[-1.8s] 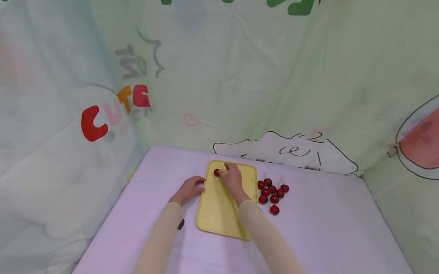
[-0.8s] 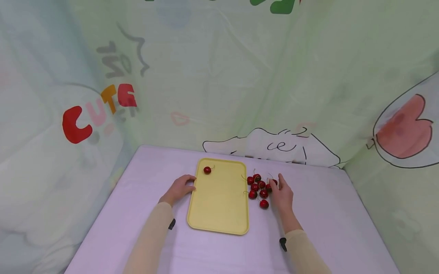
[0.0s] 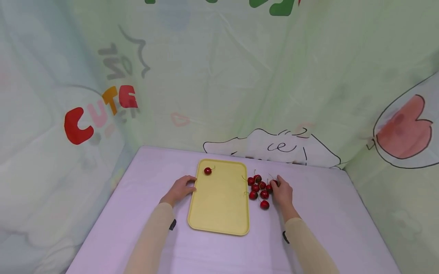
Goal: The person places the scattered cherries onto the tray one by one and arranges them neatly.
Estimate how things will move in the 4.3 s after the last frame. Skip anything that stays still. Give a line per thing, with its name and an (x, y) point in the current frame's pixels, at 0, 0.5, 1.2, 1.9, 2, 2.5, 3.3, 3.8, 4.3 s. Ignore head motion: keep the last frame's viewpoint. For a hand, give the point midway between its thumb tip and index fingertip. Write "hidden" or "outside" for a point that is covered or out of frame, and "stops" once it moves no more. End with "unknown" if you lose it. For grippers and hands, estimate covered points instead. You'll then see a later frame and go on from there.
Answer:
red cherry: (276, 183) (276, 182) (260, 168) (231, 169) (228, 171) (223, 173) stops
right hand: (285, 178) (285, 177) (270, 163) (240, 164) (238, 166) (230, 170) (233, 165) (249, 162) (272, 175)

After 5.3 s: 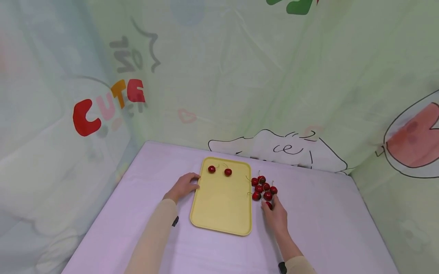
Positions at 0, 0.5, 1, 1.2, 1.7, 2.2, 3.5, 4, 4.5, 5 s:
red cherry: (268, 205) (269, 206) (270, 206) (271, 205) (264, 189) (252, 175) (241, 173) stops
right hand: (279, 197) (279, 199) (280, 199) (281, 198) (274, 183) (263, 169) (249, 169) (249, 170) (254, 168) (269, 167)

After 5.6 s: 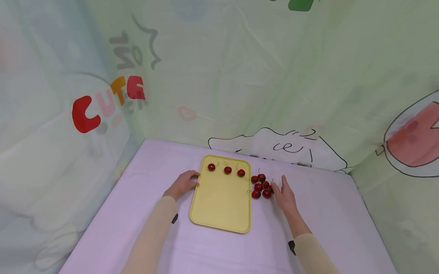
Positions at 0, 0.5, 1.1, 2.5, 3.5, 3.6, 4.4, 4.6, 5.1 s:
red cherry: (272, 190) (273, 188) (274, 187) (235, 174) (211, 182) (210, 182) stops
right hand: (288, 178) (285, 181) (284, 181) (245, 168) (220, 177) (219, 177) (217, 176) (218, 176) (231, 176)

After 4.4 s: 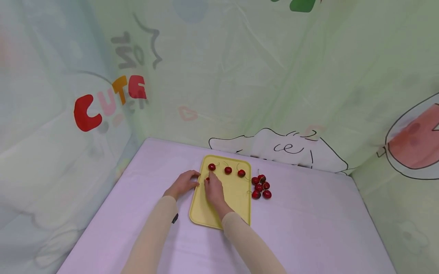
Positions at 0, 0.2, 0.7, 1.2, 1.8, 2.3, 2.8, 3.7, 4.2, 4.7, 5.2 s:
red cherry: (267, 194) (267, 194) (267, 194) (267, 194) (267, 194) (267, 194) (268, 192) (266, 185) (250, 176) (236, 175) (229, 181)
right hand: (217, 176) (218, 176) (232, 176) (262, 183) (282, 195) (281, 191) (279, 189) (276, 182) (260, 172) (246, 170) (238, 177)

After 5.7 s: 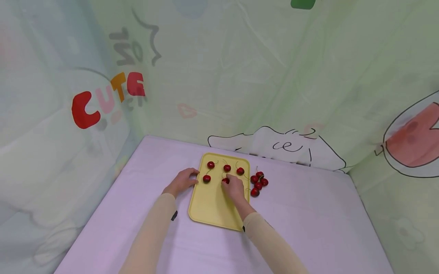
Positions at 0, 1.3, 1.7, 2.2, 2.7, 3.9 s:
right hand: (234, 178) (249, 171) (270, 171) (279, 176) (279, 178) unknown

